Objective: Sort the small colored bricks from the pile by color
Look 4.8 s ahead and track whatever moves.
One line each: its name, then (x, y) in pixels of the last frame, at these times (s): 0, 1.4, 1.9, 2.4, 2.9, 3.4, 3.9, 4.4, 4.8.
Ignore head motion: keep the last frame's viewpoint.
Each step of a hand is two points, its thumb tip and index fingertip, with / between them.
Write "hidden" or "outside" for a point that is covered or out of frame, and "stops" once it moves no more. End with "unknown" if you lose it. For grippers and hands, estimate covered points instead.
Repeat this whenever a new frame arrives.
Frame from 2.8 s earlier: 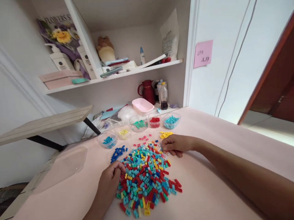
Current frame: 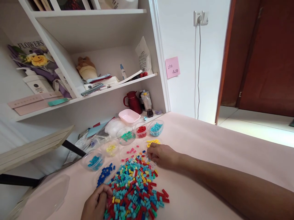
small light blue brick: hidden hidden hidden (149, 150) (155, 123) hidden hidden hidden hidden
right hand: (155, 160)/(151, 160) (152, 161)/(148, 160) (151, 162)/(149, 162) (154, 154)/(151, 155) (157, 123)/(154, 124) (162, 166)/(155, 161) (163, 166)/(154, 160) (163, 166)/(153, 162) (161, 168)/(151, 164)

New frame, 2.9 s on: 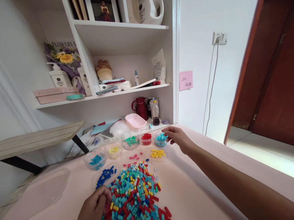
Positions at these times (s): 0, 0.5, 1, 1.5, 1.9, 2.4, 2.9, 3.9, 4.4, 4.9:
left hand: (108, 194)/(110, 203) (108, 195)/(111, 202) (108, 195)/(111, 203) (108, 195)/(111, 202) (107, 196)/(110, 202) (108, 195)/(110, 201) (108, 195)/(111, 202) (106, 196)/(111, 200) (88, 196)/(93, 196) (76, 203)/(79, 199)
right hand: (165, 132)/(162, 132) (166, 179)/(158, 172) (167, 179)/(158, 170) (167, 179)/(156, 172) (165, 181)/(156, 174) outside/(161, 210) outside outside unknown

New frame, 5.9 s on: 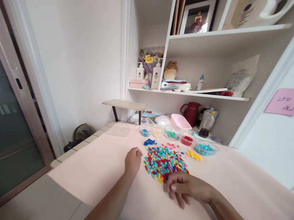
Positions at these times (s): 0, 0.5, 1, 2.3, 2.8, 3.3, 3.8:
right hand: (170, 191)/(167, 195) (177, 193)/(169, 192) (179, 180)/(171, 178) (190, 165)/(183, 164) (194, 170)/(188, 167) (193, 175)/(188, 170) (194, 175)/(188, 171)

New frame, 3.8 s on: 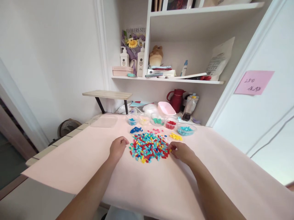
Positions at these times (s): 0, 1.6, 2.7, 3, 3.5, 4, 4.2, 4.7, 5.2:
small green brick: hidden hidden hidden hidden hidden hidden hidden (162, 132) (154, 114)

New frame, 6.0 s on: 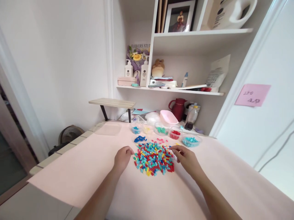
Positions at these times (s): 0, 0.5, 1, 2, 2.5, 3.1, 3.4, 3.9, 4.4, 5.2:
right hand: (173, 150)/(170, 150) (174, 159)/(169, 154) (173, 161)/(169, 158) (172, 159)/(169, 158) stops

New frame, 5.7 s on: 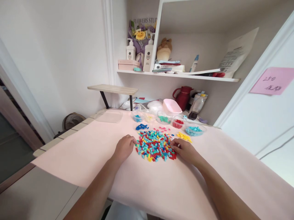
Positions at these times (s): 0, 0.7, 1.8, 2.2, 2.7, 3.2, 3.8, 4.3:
right hand: (174, 148)/(171, 148) (173, 148)/(172, 149) (174, 149)/(172, 149) (174, 149)/(172, 149) (174, 149)/(171, 149) (174, 149)/(172, 149) (176, 139)/(174, 143) (171, 149)/(169, 147)

